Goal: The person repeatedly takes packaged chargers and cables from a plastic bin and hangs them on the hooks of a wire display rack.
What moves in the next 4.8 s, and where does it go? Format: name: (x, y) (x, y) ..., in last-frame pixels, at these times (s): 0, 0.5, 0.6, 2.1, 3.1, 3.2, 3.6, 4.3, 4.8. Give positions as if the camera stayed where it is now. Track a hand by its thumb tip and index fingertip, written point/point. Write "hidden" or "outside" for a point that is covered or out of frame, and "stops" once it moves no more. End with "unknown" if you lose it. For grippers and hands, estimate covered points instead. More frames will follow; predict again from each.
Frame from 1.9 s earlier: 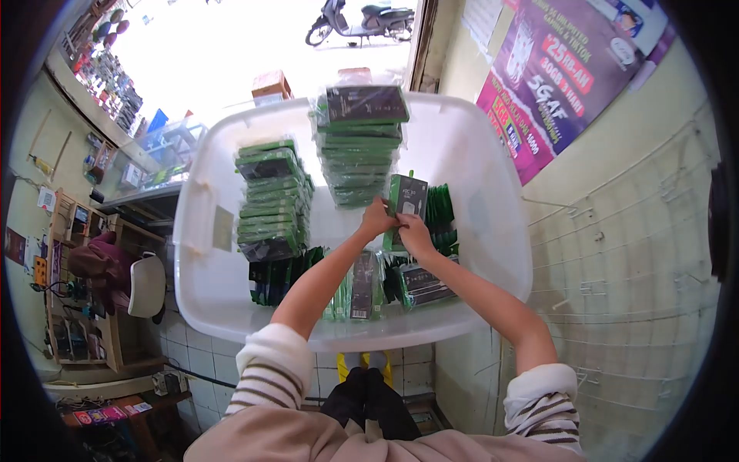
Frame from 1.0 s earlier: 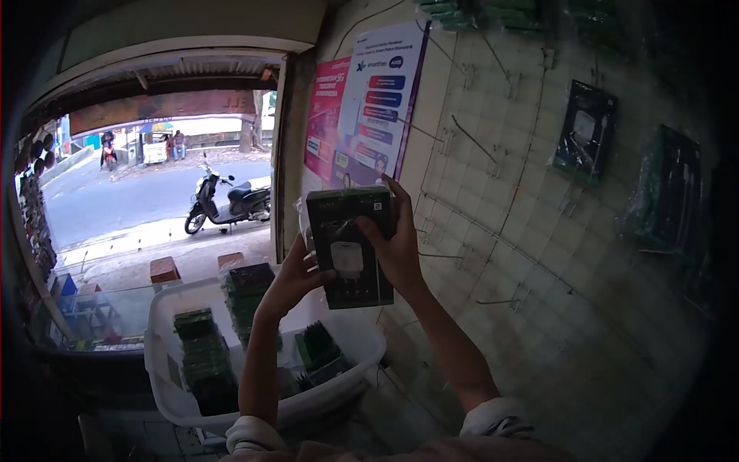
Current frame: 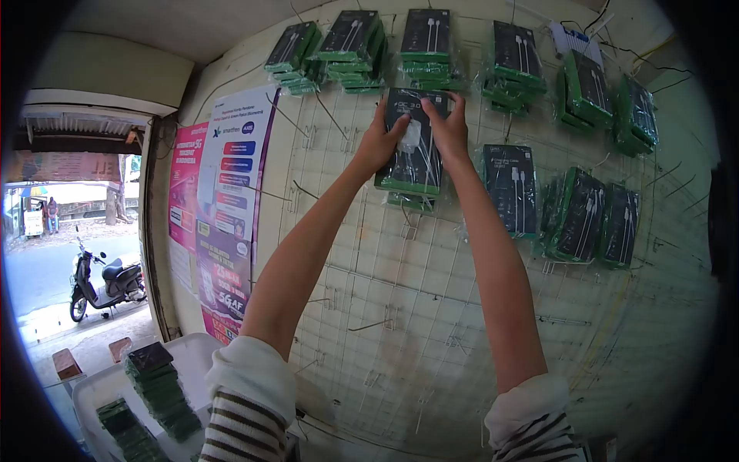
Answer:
black and green charger box: (412, 141) (414, 158) (414, 157) hidden hidden hidden hidden hidden hidden
black and green charger box: hidden hidden hidden (216, 413) (213, 418) (209, 412) (200, 383) (220, 381) (239, 390)
left hand: (404, 116)/(392, 101) (405, 141)/(391, 122) (405, 144)/(390, 124) (193, 401)/(191, 400) (223, 427)/(208, 426) (221, 424)/(205, 421) (206, 405)/(188, 395) (213, 410)/(183, 378) (222, 372)/(216, 370)
right hand: (425, 100)/(448, 96) (419, 125)/(444, 116) (420, 127)/(445, 117) (216, 407)/(216, 406) (218, 423)/(215, 424) (216, 420)/(213, 421) (213, 398)/(204, 382) (216, 370)/(217, 334) (238, 391)/(243, 354)

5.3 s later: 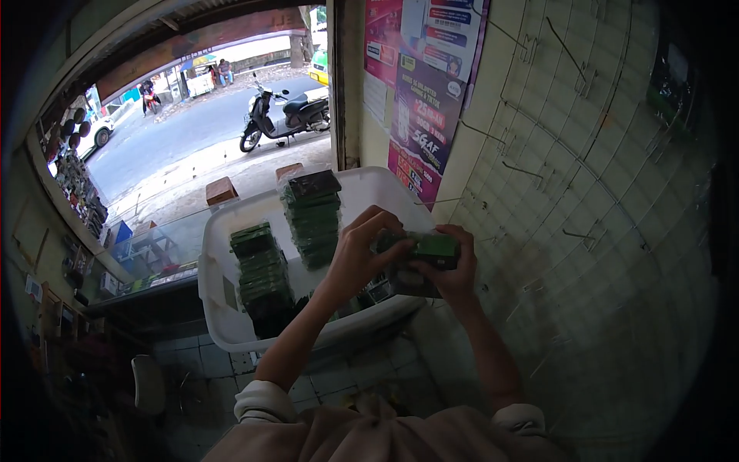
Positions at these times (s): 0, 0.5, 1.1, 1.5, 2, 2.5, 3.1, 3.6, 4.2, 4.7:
black and green charger box: (418, 263) (484, 283) (598, 279) hidden hidden hidden hidden hidden (679, 80) hidden
left hand: (405, 241)/(398, 233) (483, 261)/(482, 248) (635, 232)/(632, 214) unknown
right hand: (409, 264)/(441, 225) (477, 281)/(508, 249) (649, 238)/(654, 219) unknown

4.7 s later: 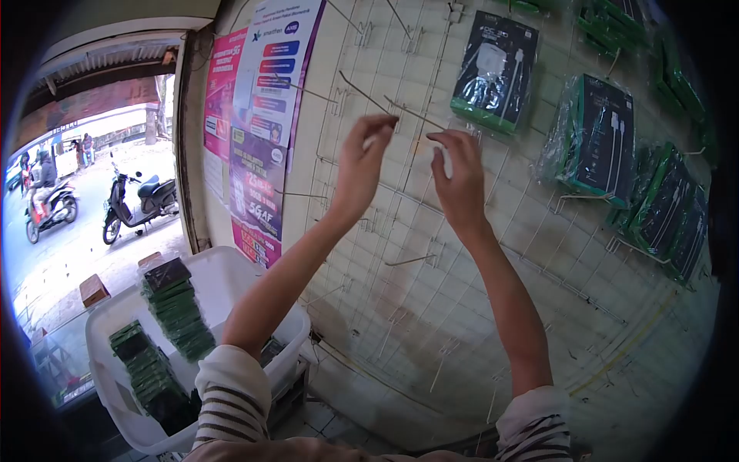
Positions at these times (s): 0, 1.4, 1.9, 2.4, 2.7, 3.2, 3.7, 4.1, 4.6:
black and teal cable box: hidden hidden hidden (263, 358) (263, 358) (263, 358) (263, 358) (268, 361) (235, 333)
left hand: (392, 128)/(393, 115) (469, 121)/(463, 117) (473, 133)/(471, 115) (251, 398)/(250, 392) outside (240, 426)/(236, 420) (241, 353)/(241, 356) (262, 369)/(262, 374) (230, 342)/(228, 347)
right hand: (440, 148)/(440, 131) (471, 140)/(470, 133) (476, 155)/(487, 131) (301, 455)/(292, 453) (342, 452)/(337, 450) (249, 431)/(240, 427) (251, 339)/(253, 338) (274, 351)/(277, 349) (247, 320)/(249, 307)

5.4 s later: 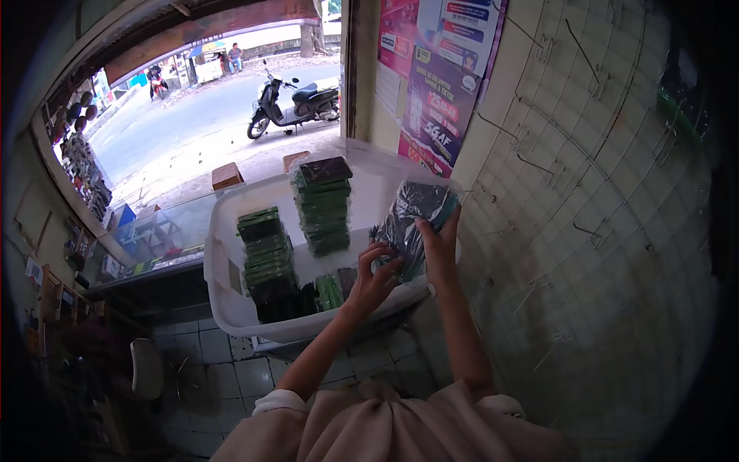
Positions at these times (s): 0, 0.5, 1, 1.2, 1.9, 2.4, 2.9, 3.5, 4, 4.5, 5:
black and teal cable box: (413, 225) (449, 227) (460, 243) (465, 237) hidden outside (620, 28) (617, 42) stops
left hand: (397, 274)/(395, 261) (450, 226)/(445, 169) (459, 265)/(453, 226) (462, 248)/(451, 217) outside outside (582, 5)/outside (581, 4)/(584, 1) (394, 166)/(404, 157) (381, 276)/(370, 276) (384, 285)/(380, 290)
right hand: (418, 218)/(444, 193) (452, 243)/(478, 211) (463, 257)/(480, 216) (474, 253)/(484, 216) unknown

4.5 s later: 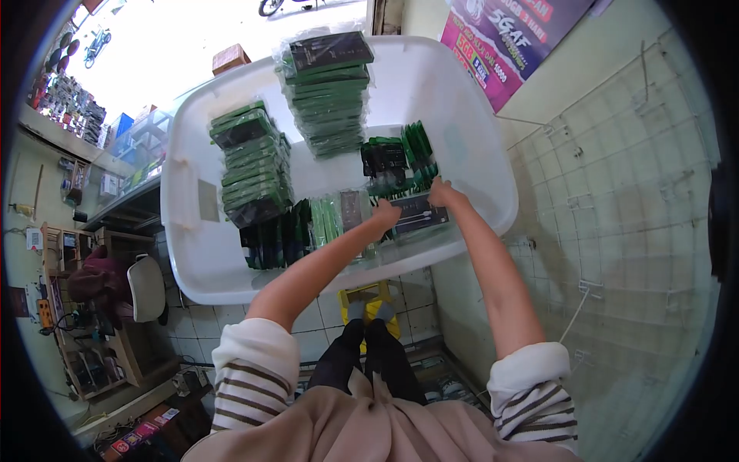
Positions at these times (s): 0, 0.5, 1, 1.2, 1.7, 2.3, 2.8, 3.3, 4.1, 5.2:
black and teal cable box: (418, 214) (413, 214) (410, 183) (412, 164) (470, 208) hidden hidden hidden hidden hidden
left hand: (399, 209)/(384, 202) (401, 216)/(395, 219) (409, 187)/(405, 191) (390, 183)/(389, 179) (378, 241)/(393, 206) unknown
right hand: (432, 195)/(438, 179) (429, 205)/(434, 190) (427, 180)/(429, 164) (426, 164)/(433, 133) (559, 206)/(599, 111) unknown

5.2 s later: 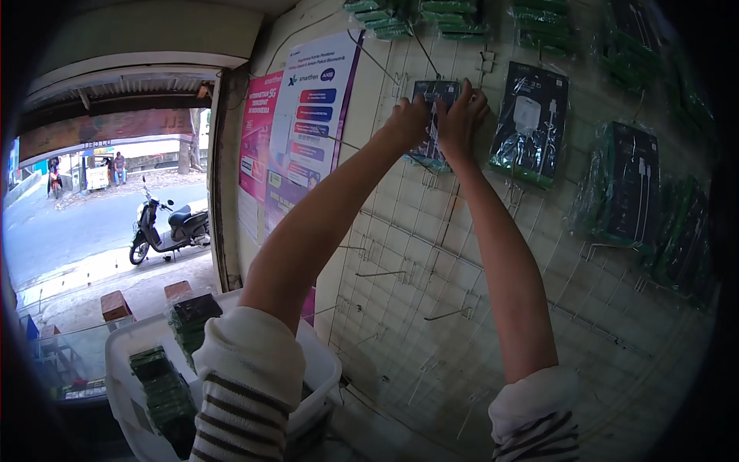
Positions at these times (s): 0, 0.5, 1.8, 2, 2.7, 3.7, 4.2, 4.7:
black and teal cable box: (435, 121) (430, 139) stops
black and teal cable box: hidden hidden (283, 397) (282, 395) (237, 348) (358, 224) (409, 67) (423, 87)
left hand: (427, 145)/(416, 101) (319, 248)/(320, 206) (294, 413)/(273, 418) (292, 413)/(279, 422) (273, 381)/(227, 353) (329, 243)/(318, 201) (386, 72)/(370, 23) (398, 91)/(391, 56)
right hand: (440, 99)/(467, 81) (336, 257)/(337, 205) (302, 397)/(301, 389) (292, 386)/(297, 383) (255, 322)/(267, 308) (377, 198)/(408, 152) (418, 55)/(449, 32) (429, 77)/(455, 56)

